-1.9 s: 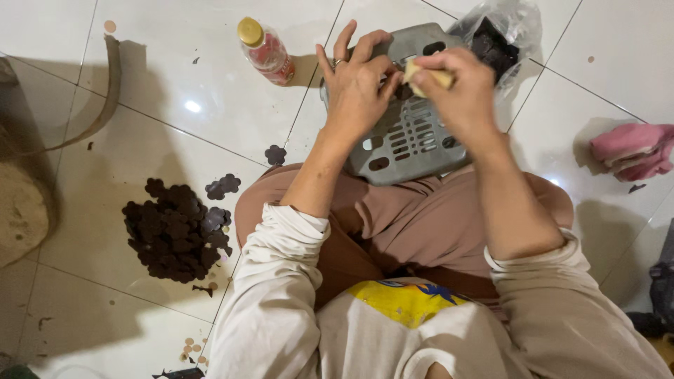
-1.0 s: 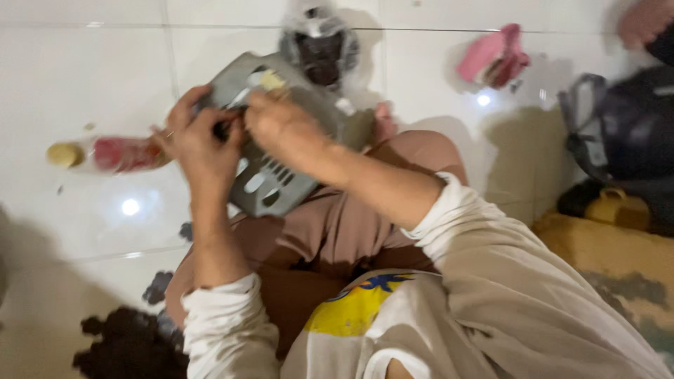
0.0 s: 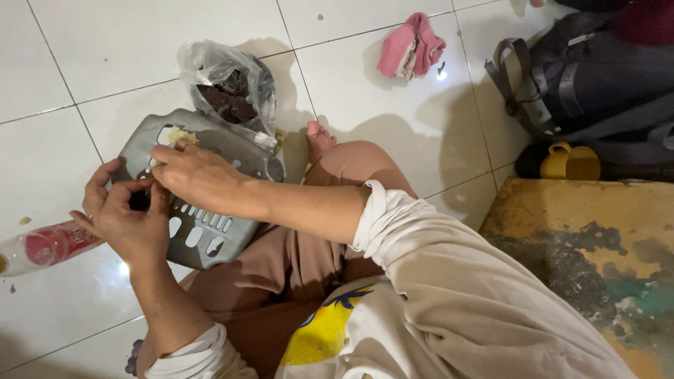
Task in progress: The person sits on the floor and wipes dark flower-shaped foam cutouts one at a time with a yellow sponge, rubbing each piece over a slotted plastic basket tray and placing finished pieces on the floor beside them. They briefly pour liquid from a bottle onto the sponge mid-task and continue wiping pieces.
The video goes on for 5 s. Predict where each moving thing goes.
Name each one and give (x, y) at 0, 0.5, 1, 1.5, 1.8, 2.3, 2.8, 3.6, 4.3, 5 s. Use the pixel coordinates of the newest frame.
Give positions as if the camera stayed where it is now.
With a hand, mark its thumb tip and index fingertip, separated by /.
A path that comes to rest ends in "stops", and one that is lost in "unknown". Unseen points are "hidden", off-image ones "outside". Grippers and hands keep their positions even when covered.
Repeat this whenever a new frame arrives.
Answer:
yellow sponge: hidden (160, 175) hidden hidden hidden (147, 180) (207, 165) (160, 151) (163, 146) (178, 149)
dark flower-shaped foam cutout: (140, 199) (136, 200) (134, 201) (133, 201) (134, 199) (141, 197) (202, 149) (198, 145) (198, 144) (189, 146)
left hand: (163, 188)/(153, 191) (160, 188)/(154, 190) (159, 185)/(152, 189) (162, 185)/(152, 189) (159, 181)/(153, 186) (160, 185)/(151, 188) (179, 168)/(172, 167) (175, 161)/(168, 168) (170, 162)/(166, 166) (157, 160)/(152, 159)
right hand: (170, 180)/(168, 175) (177, 194)/(175, 189) (171, 181)/(169, 176) (160, 179)/(160, 175) (177, 191)/(172, 187) (161, 185)/(161, 179) (209, 154)/(208, 151) (173, 157)/(159, 149) (184, 160)/(167, 155) (179, 158)/(166, 144)

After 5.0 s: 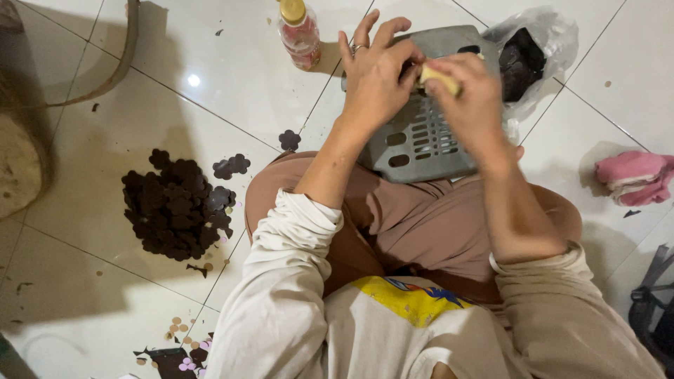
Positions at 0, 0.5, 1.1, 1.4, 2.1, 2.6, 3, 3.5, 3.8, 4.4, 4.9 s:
yellow sponge: (438, 78) (422, 82) (484, 67) (536, 44) (598, 40) (614, 43) (658, 45) outside outside outside outside
dark flower-shaped foam cutout: (414, 76) (413, 75) (429, 88) (430, 91) (408, 75) stops
left hand: (414, 70)/(416, 65) (410, 76)/(417, 67) (422, 88)/(424, 79) (427, 88)/(424, 83) (266, 150)/(260, 141) (310, 158)/(310, 141) (337, 143)/(328, 139) (578, 88)/(580, 86) (561, 98)/(555, 91) (583, 77)/(583, 70) (586, 68)/(585, 66)
right hand: (430, 84)/(435, 66) (422, 105)/(417, 83) (502, 60)/(495, 49) (564, 35)/(556, 12) (634, 20)/(621, 0) (653, 29)/outside outside outside outside outside outside

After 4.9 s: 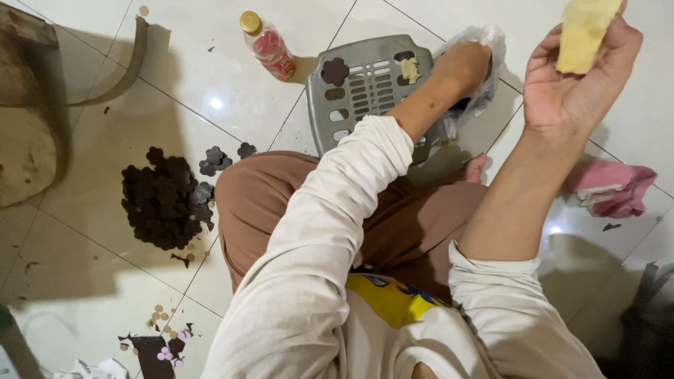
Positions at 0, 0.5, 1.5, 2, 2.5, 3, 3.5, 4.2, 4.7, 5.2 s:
yellow sponge: (584, 35) (570, 28) (450, 29) (422, 35) (415, 38) (334, 99) (322, 100) hidden hidden (342, 103)
dark flower-shaped foam cutout: (335, 72) hidden hidden (326, 65) (346, 98) (337, 102) (335, 103) (332, 101) (333, 102) (339, 111)
stack of dark flower cutouts: hidden (390, 46) (362, 58) stops
left hand: (488, 57)/(491, 57) (387, 52)/(385, 30) (326, 70)/(325, 34) (315, 70)/(310, 41) (319, 74)/(320, 55) (313, 84)/(313, 66) (312, 89)/(310, 64) (310, 88)/(311, 68) stops
right hand: (612, 25)/(607, 14) (592, 21)/(588, 10) (465, 19)/outside (436, 25)/(435, 9) (430, 28)/(426, 12) (325, 101)/(323, 86) (326, 115)/(320, 107) (315, 112)/(309, 105) (316, 114)/(307, 112) (336, 103)/(332, 106)

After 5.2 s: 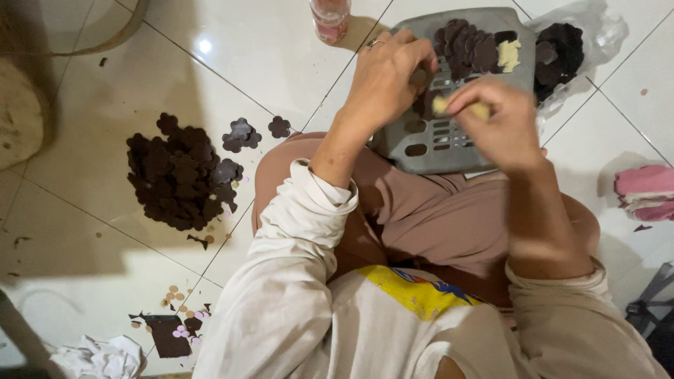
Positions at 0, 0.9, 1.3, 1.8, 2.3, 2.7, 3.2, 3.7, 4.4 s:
yellow sponge: (459, 107) (513, 89) (502, 99) (476, 141) (478, 113) (438, 113) (468, 129) (439, 107) (460, 126)
dark flower-shaped foam cutout: (424, 103) (434, 103) (424, 114) (241, 148) (247, 137) stops
dark flower-shaped foam cutout: hidden hidden (489, 66) (454, 111) (444, 116) (441, 102) (440, 109) (439, 95) (441, 99)
left hand: (418, 80)/(426, 67) (431, 114)/(437, 91) (434, 118)/(436, 107) (249, 163)/(239, 150) (438, 99)/(434, 47) (433, 102)/(433, 43) (434, 98)/(430, 35) (433, 86)/(432, 25) (431, 88)/(431, 24)
right hand: (451, 106)/(447, 110) (509, 72)/(511, 46) (502, 77)/(508, 57) (468, 114)/(469, 113) (475, 96)/(483, 95) (436, 128)/(438, 117) (463, 124)/(463, 118) (441, 133)/(434, 109) (466, 127)/(456, 116)

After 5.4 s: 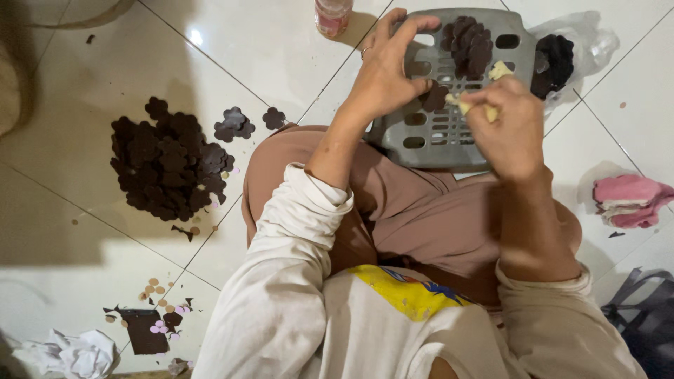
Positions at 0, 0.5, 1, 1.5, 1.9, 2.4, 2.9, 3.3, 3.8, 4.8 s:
yellow sponge: (471, 106) (462, 119) (500, 101) (432, 104) (457, 115) (451, 111) (471, 100) (443, 99) (492, 100) (494, 60)
left hand: (425, 86)/(432, 22) (426, 89)/(431, 29) (426, 105)/(433, 85) (428, 96)/(438, 60) (429, 101)/(437, 62) (427, 102)/(437, 79) (430, 90)/(421, 85) (428, 88)/(423, 84) (445, 69)/(429, 69) (442, 73)/(473, 56)
right hand: (475, 103)/(462, 90) (462, 119)/(453, 109) (502, 96)/(492, 85) (435, 116)/(431, 94) (460, 113)/(452, 102) (453, 107)/(444, 99) (460, 97)/(461, 86) (440, 118)/(439, 108) (502, 84)/(496, 78) (480, 63)/(497, 26)

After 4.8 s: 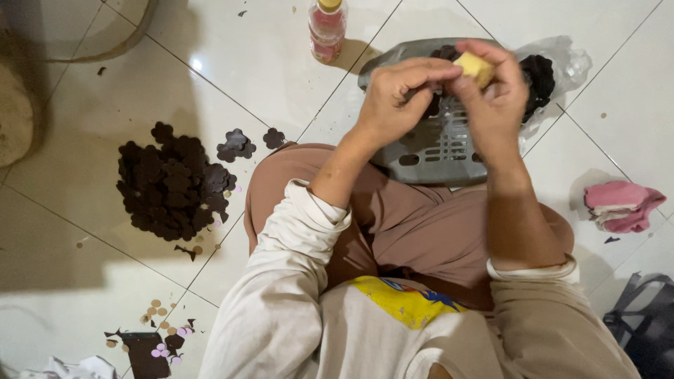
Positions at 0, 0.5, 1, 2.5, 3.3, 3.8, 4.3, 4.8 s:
yellow sponge: (473, 69) (516, 54) (481, 73) (480, 61) (462, 64) (470, 61) (465, 67) (451, 96)
plastic bottle with yellow cap: (327, 28) (323, 20) (358, 26) (380, 41) (378, 41) (380, 41) (376, 41) hidden
left hand: (427, 84)/(453, 67) (346, 31)/outside (376, 38)/outside (393, 52)/(432, 35) (416, 51)/(441, 37) (387, 65)/(423, 31) (402, 55)/(430, 37) unknown
right hand: (460, 73)/(473, 40) (513, 62)/(530, 47) (483, 68)/(500, 49) (477, 66)/(490, 41) (456, 73)/(468, 45) (468, 68)/(472, 50) (460, 73)/(472, 50) (454, 100)/(452, 78)

